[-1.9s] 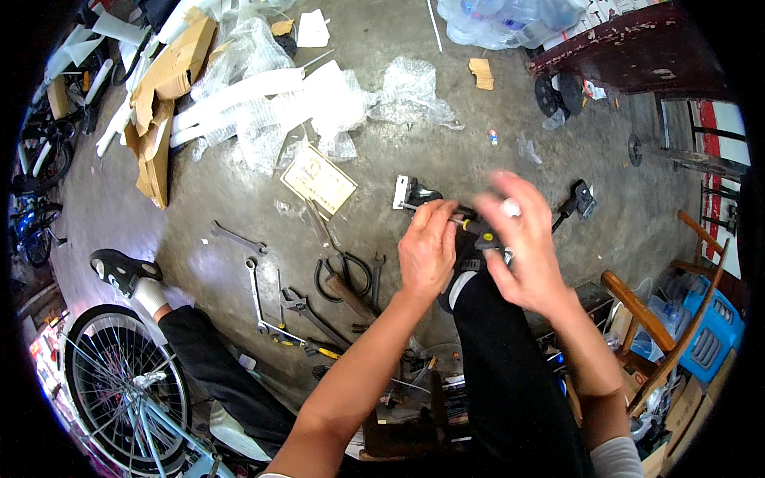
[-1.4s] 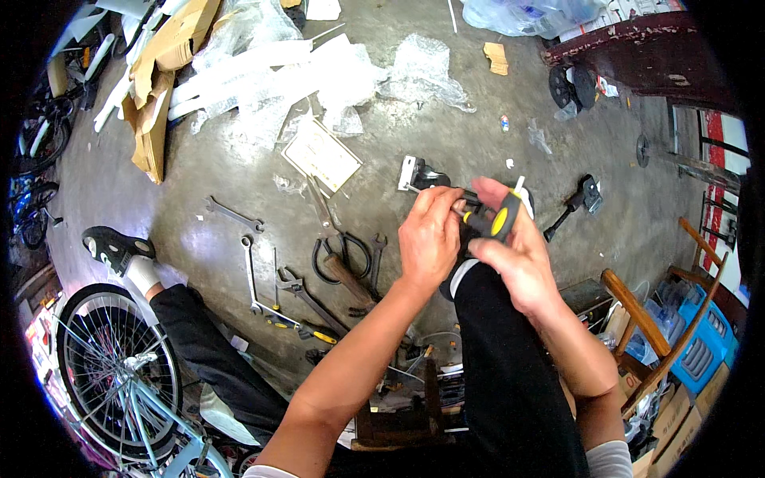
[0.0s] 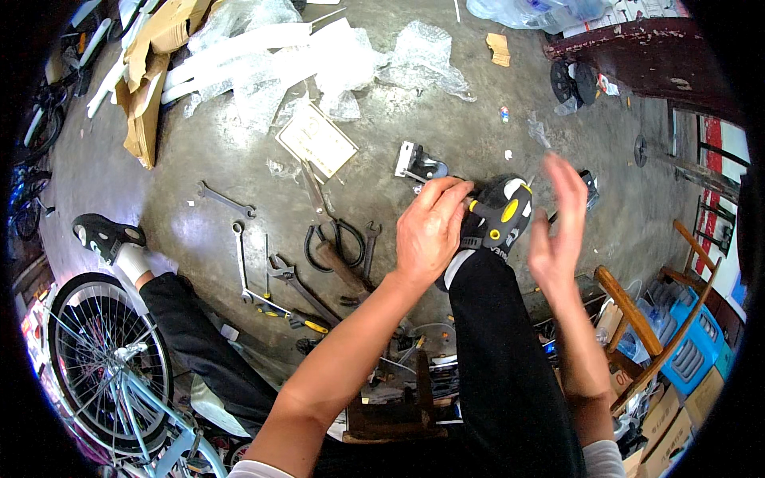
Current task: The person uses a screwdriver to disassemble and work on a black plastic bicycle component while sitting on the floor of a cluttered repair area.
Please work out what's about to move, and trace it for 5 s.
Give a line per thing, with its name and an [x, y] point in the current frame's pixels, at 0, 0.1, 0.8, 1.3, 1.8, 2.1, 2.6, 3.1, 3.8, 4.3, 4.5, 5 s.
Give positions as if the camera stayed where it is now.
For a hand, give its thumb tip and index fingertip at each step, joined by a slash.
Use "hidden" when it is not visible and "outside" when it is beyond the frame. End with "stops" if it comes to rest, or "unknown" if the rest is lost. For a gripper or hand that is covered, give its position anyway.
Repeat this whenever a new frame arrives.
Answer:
black and yellow T-handle hex screwdriver: [480, 209] [479, 206] [477, 209] [473, 201] [472, 204] [473, 200] [481, 198] [479, 203] [480, 197] [476, 190] [479, 193] [452, 212]
left hand: [458, 204]/[468, 186] [457, 203]/[467, 185] [456, 203]/[466, 186] [456, 202]/[464, 186] [453, 202]/[459, 185] [449, 198]/[456, 183] [456, 195]/[461, 185] [457, 203]/[464, 184] [464, 198]/[468, 185] [455, 193]/[463, 176] [456, 196]/[466, 177] [439, 202]/[447, 193]
right hand: [536, 203]/[546, 160] [537, 211]/[534, 183] [526, 234]/[539, 176] [507, 215]/[480, 199] [492, 228]/[493, 178] [493, 233]/[488, 221] [509, 221]/[496, 214] [505, 222]/[495, 190] [513, 229]/[517, 193] [509, 214]/[497, 171] [503, 228]/[482, 225] [509, 190]/[511, 164]

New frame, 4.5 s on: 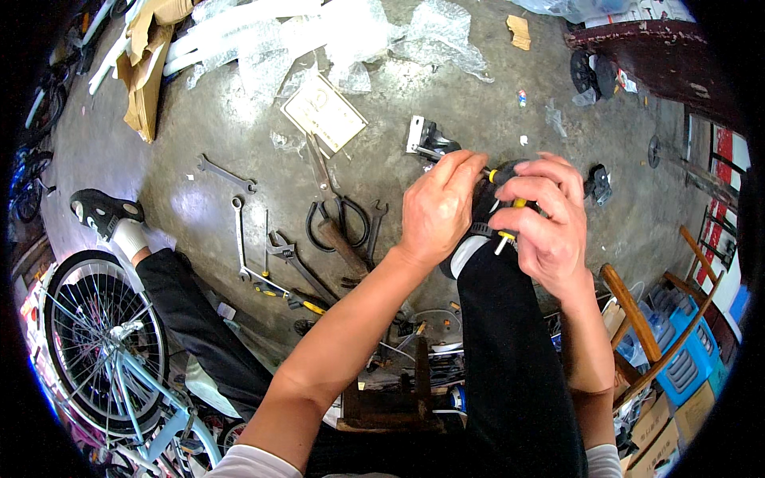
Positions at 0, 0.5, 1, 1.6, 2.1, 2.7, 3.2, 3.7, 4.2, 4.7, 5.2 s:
black and yellow T-handle hex screwdriver: [495, 177] [466, 195] [279, 186] [285, 182] [296, 172] [314, 180] [369, 157] [395, 169] [395, 170] [384, 172] [349, 166]
small silver plate with two holes: [415, 134] [406, 133] [421, 177] [418, 185] [425, 184] [429, 187] [426, 187] [426, 190] [417, 190] [414, 195] [413, 199]
left hand: [469, 178]/[481, 159] [452, 183]/[461, 174] [317, 177]/[326, 161] [309, 170]/[320, 173] [320, 164]/[329, 168] [341, 167]/[342, 164] [393, 177]/[390, 174] [415, 189]/[414, 189] [412, 187]/[413, 193] [406, 193]/[405, 195] [380, 183]/[374, 181]
right hand: [519, 216]/[498, 211] [525, 176]/[529, 149] [411, 197]/[413, 163] [413, 203]/[409, 178] [419, 198]/[416, 177] [419, 201]/[421, 180] [420, 204]/[419, 177] [417, 211]/[417, 175] [415, 211]/[415, 180] [411, 211]/[416, 196] [411, 206]/[409, 186]

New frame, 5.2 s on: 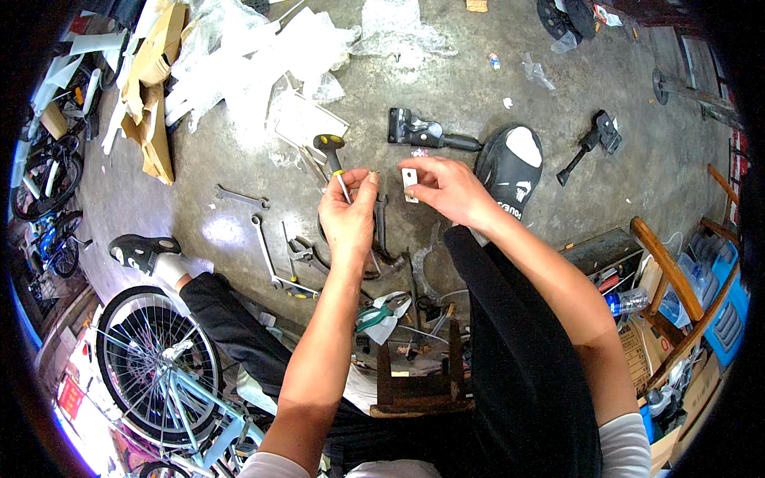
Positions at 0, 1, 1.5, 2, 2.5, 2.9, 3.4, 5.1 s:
black and yellow T-handle hex screwdriver: [336, 168] [370, 173] [371, 180] stops
black bicycle kickstand: [429, 134] [429, 134] [429, 134] [426, 133] [312, 79] [338, 140] outside outside
small silver plate with two holes: [410, 185] [422, 174] stops
small silver bolt: hidden [451, 160] [462, 122] [476, 102] [512, 90] [522, 90] hidden hidden
left hand: [372, 177]/[368, 176] [387, 178]/[385, 176] [363, 188]/[352, 180] [391, 132]/[386, 136] [258, 124]/[251, 129] [308, 140]/[294, 138] [94, 394]/[96, 367] [201, 470]/[215, 473]
right hand: [407, 193]/[404, 174] [457, 157]/[448, 149] [468, 123]/[454, 113] [476, 105]/[477, 98] [510, 96]/[510, 86] [522, 94]/[521, 84] unknown

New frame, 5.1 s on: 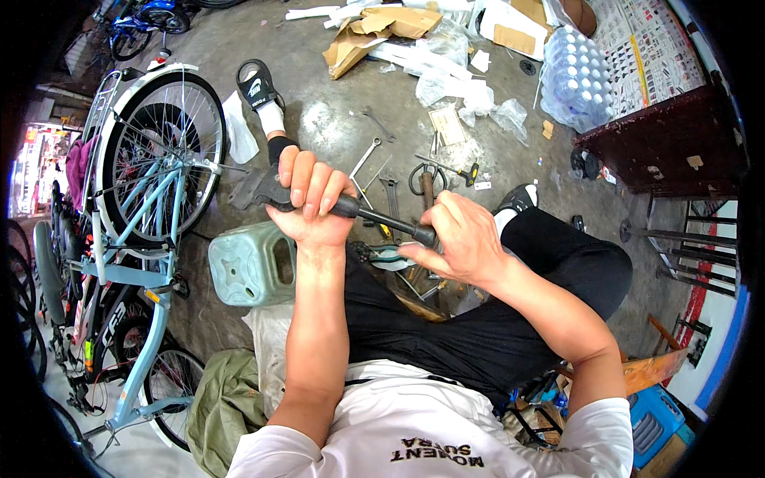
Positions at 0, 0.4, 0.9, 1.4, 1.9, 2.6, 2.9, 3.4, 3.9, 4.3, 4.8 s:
black bicycle kickstand: [325, 202] [334, 207] [310, 222] [370, 221] [422, 182] [430, 184] [429, 181] [431, 173] stops
small silver bolt: hidden hidden hidden hidden [477, 130] [448, 122] [451, 127] [453, 125] [455, 121] [459, 122] [458, 127]
left hand: [283, 161]/[282, 180] [278, 168]/[283, 194] [295, 169]/[342, 223] [352, 172]/[386, 224] [418, 165]/[424, 156] [422, 176]/[426, 161] [429, 180]/[428, 162] [432, 182]/[423, 159] [436, 186]/[423, 154] [441, 188]/[424, 154] [438, 194]/[419, 158]
right hand: [407, 246]/[435, 225] [411, 259]/[440, 230] [424, 260]/[439, 244] [464, 164]/[448, 148] [472, 134]/[467, 123] [455, 131]/[451, 121] [454, 133]/[453, 125] [458, 133]/[462, 123] [460, 133]/[465, 122] [462, 131]/[467, 124] [462, 130]/[459, 132]

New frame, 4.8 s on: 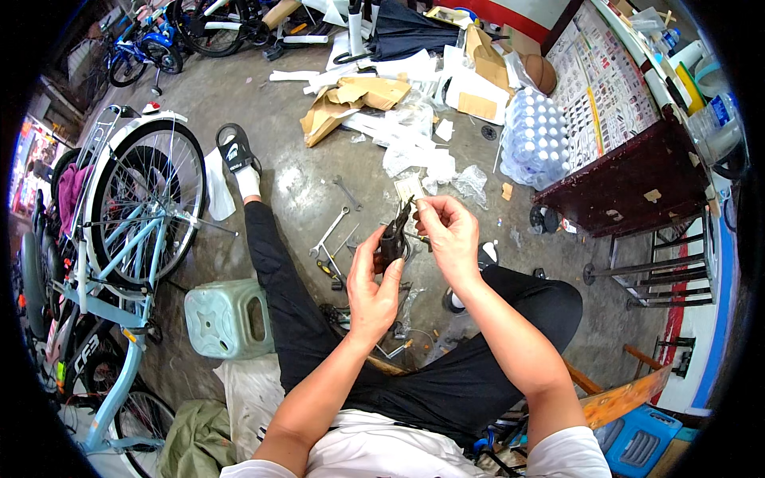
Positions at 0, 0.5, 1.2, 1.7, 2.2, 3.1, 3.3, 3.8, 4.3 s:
black bicycle kickstand: [392, 244] [387, 244] [384, 245] [384, 245] [380, 248] [379, 246] [394, 247] [376, 242] [378, 251]
small silver bolt: [415, 202] [412, 203] [417, 207] [420, 207] hidden hidden hidden [394, 224] hidden
left hand: [397, 262]/[380, 230] [392, 261]/[378, 230] [383, 258]/[375, 228] [387, 259]/[379, 230] [380, 259]/[372, 232] [377, 261]/[373, 235] [390, 260]/[386, 237] [377, 252]/[370, 234] [374, 251]/[370, 242]
right hand: [418, 205]/[417, 206] [414, 211]/[416, 208] [421, 205]/[416, 224] [423, 206]/[415, 230] [414, 210]/[407, 233] [408, 227]/[415, 234] [422, 225]/[419, 239] [402, 221]/[396, 235] [459, 196]/[465, 195]

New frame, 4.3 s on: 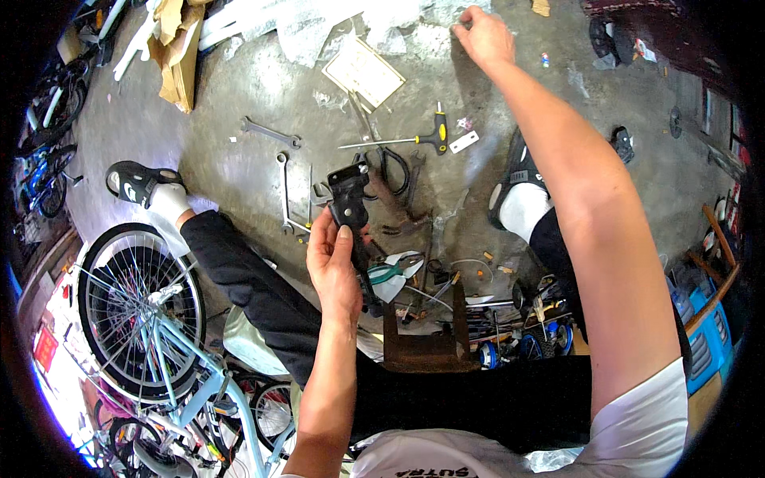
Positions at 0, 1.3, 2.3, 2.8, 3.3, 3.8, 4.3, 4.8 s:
black bicycle kickstand: [351, 216] [289, 427] [293, 409] [292, 412] [293, 412] [296, 421] [305, 434] [318, 435]
small silver bolt: hidden hidden outside outside outside [278, 457] [299, 455] hidden
left hand: [343, 227]/[334, 205] [305, 439]/[274, 415] [313, 420]/[259, 397] [318, 423]/[267, 399] [321, 419]/[265, 401] [320, 420]/[264, 418] [325, 426]/[268, 438] [338, 417]/[281, 451]
right hand: [453, 24]/[463, 18] outside outside/[289, 477] outside/[293, 473] outside/[293, 471] [292, 472]/[308, 441] [304, 457]/[328, 452] [320, 453]/[349, 444]

